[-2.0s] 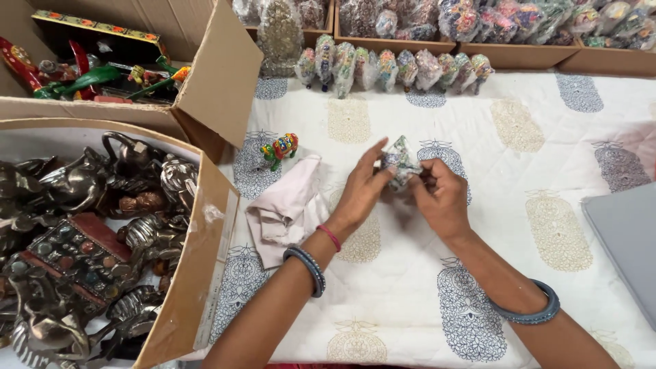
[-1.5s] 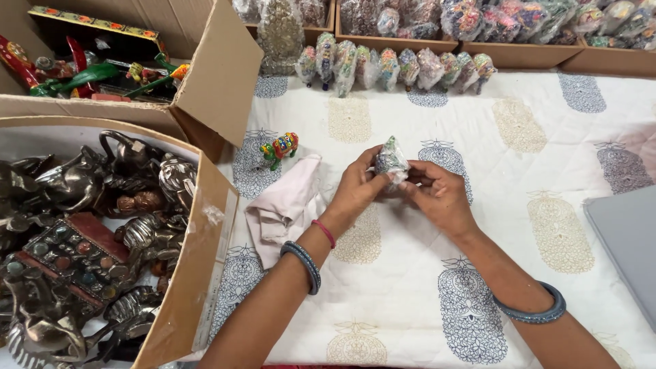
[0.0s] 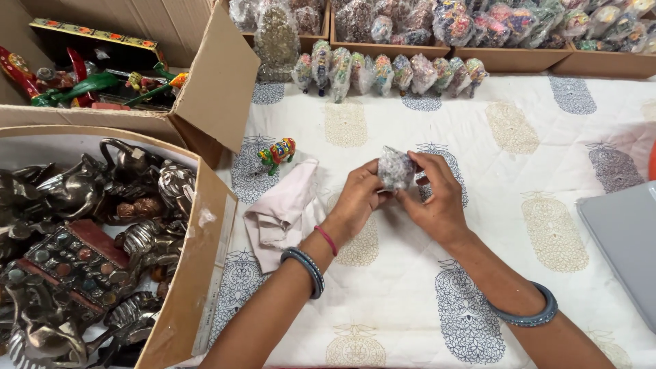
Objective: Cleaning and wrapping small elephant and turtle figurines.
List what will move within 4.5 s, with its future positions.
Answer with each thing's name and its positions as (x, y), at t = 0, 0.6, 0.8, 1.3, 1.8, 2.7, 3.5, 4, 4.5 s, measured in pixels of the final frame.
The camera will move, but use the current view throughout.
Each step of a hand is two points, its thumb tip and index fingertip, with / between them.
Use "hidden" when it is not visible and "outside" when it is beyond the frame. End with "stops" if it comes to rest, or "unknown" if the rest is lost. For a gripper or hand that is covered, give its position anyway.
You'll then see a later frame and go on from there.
left hand: (383, 179)/(399, 164) (398, 186)/(393, 153) (393, 186)/(388, 163) (389, 178)/(385, 161) (379, 178)/(382, 163) (380, 180)/(382, 167) (384, 187)/(381, 168) (386, 186)/(382, 171) (388, 186)/(386, 172)
right hand: (396, 190)/(407, 154) (411, 183)/(421, 155) (402, 193)/(402, 161) (396, 191)/(394, 164) (391, 188)/(394, 162) (390, 188)/(397, 162) (393, 190)/(398, 164) (396, 189)/(401, 168) (399, 188)/(404, 165)

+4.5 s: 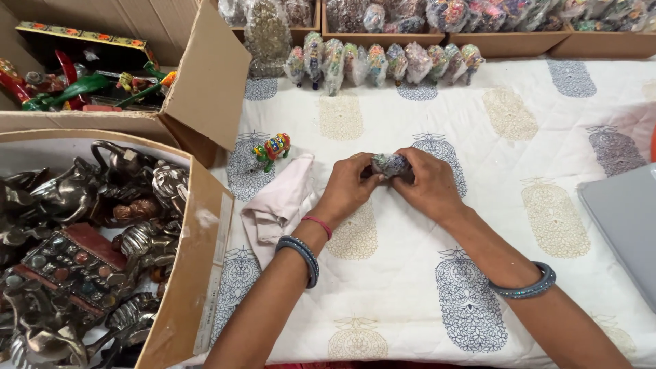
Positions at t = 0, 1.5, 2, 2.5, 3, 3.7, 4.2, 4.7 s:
small blue-green figurine in bubble wrap: (388, 164) (389, 151) (389, 150) (388, 149) (389, 153) (402, 159) (392, 157) (394, 157)
left hand: (382, 178)/(379, 165) (386, 167)/(386, 155) (389, 166)/(389, 159) (386, 162)/(386, 159) (390, 167)/(385, 170) (400, 172)/(398, 168) stops
right hand: (393, 180)/(397, 157) (399, 167)/(407, 143) (401, 166)/(409, 147) (401, 174)/(412, 140) outside outside unknown

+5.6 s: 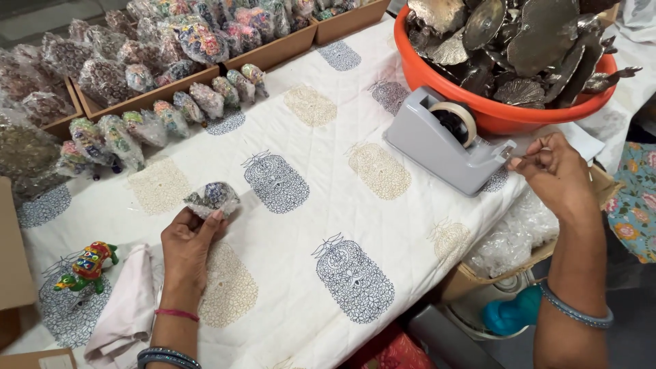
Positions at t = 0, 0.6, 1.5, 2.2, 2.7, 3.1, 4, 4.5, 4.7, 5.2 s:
small blue-green figurine in bubble wrap: (213, 199) (205, 196) (177, 207) (184, 199) (193, 196) (190, 192) (181, 191) (182, 193) (176, 191) (193, 170)
strip of clear tape: (509, 155) (334, 185) (183, 201) (191, 192) (218, 171) hidden hidden hidden hidden hidden
left hand: (218, 214)/(214, 205) (213, 206)/(214, 201) (201, 209)/(197, 215) (199, 211)/(195, 214) (206, 205)/(197, 207) (200, 202)/(193, 191) (192, 200)/(198, 201) (199, 203)/(189, 193) (194, 199)/(182, 194) (217, 217)/(192, 177)
right hand: (517, 160)/(530, 152) (343, 183)/(343, 169) (191, 208)/(193, 200) (192, 204)/(203, 187) (225, 168)/(230, 165) (214, 199)/(203, 179) (206, 198)/(184, 166) (212, 192)/(186, 163) (210, 190)/(202, 171) (205, 184)/(200, 157)

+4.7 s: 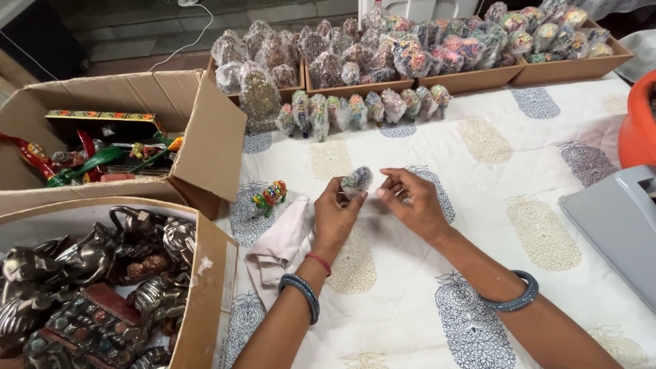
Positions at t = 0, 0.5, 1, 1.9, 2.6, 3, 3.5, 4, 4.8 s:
small blue-green figurine in bubble wrap: (357, 181) (379, 172) (455, 135) (455, 97) (455, 97) (448, 101) stops
left hand: (364, 193)/(356, 185) (376, 217)/(373, 176) (373, 213)/(376, 197) (377, 214)/(381, 203) (375, 213)/(381, 203) (376, 211)/(379, 200) (374, 214)/(378, 204) (372, 220)/(377, 209) (242, 202)/(221, 184)
right hand: (381, 192)/(381, 174) (382, 186)/(388, 163) (461, 142)/(468, 129) (455, 113)/(463, 88) (453, 115)/(460, 104) (450, 127)/(471, 105) (431, 173)/(440, 164) (386, 191)/(389, 176) (329, 243)/(329, 213)

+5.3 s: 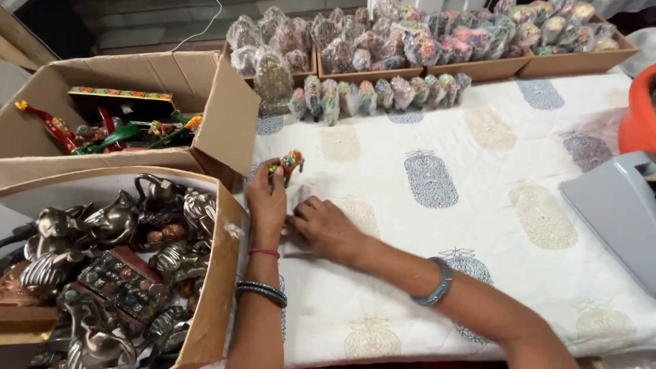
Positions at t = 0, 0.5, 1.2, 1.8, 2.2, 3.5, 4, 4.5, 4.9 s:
green multicolored painted elephant figurine: (288, 165) (381, 169) (388, 178) (379, 176) hidden (389, 169) (395, 177) (382, 174) (379, 167)
pale pink cleaning cloth: (302, 225) (435, 156) (407, 179) (394, 173) (396, 175) (410, 158) (412, 172) (399, 177) (403, 166)
left hand: (279, 171)/(277, 164) (373, 164)/(372, 161) (388, 178)/(386, 164) (377, 185)/(371, 141) (378, 184)/(385, 155) (381, 174)/(378, 168) (379, 179)/(382, 170) (373, 172)/(374, 169) (371, 171)/(372, 171)
right hand: (295, 238)/(295, 223) (437, 147)/(429, 142) (402, 159)/(400, 145) (386, 176)/(382, 161) (387, 184)/(396, 162) (419, 164)/(411, 144) (407, 166)/(416, 167) (393, 189)/(395, 163) (406, 171)/(415, 143)

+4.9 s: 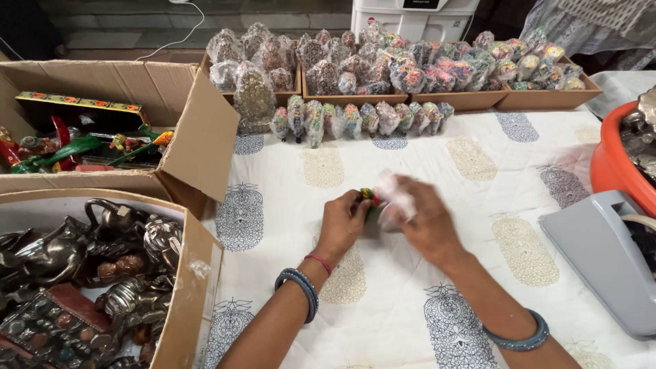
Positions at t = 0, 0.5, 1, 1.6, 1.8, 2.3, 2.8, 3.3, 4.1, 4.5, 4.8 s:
green multicolored painted elephant figurine: (370, 200) (367, 198) (369, 200) (371, 207) (364, 205) (350, 199) (364, 197) (366, 198) (374, 198) (371, 211) (372, 201)
pale pink cleaning cloth: (395, 200) (390, 206) (388, 209) (411, 209) (378, 208) (374, 213) (391, 202) (399, 215) (412, 195) (389, 204) (401, 198)
left hand: (362, 203)/(362, 203) (365, 202)/(362, 205) (365, 205)/(363, 191) (378, 222)/(373, 187) (368, 221)/(364, 177) (353, 212)/(350, 179) (358, 211)/(361, 172) (361, 220)/(363, 173) (363, 213)/(368, 184) (361, 218)/(368, 175) (368, 216)/(366, 188)
right hand: (398, 205)/(409, 177) (409, 223)/(390, 190) (381, 222)/(381, 194) (404, 211)/(403, 207) (395, 234)/(375, 195) (395, 233)/(371, 206) (391, 213)/(390, 196) (399, 223)/(392, 207) (404, 196)/(415, 188) (396, 211)/(393, 192) (406, 195)/(408, 179)

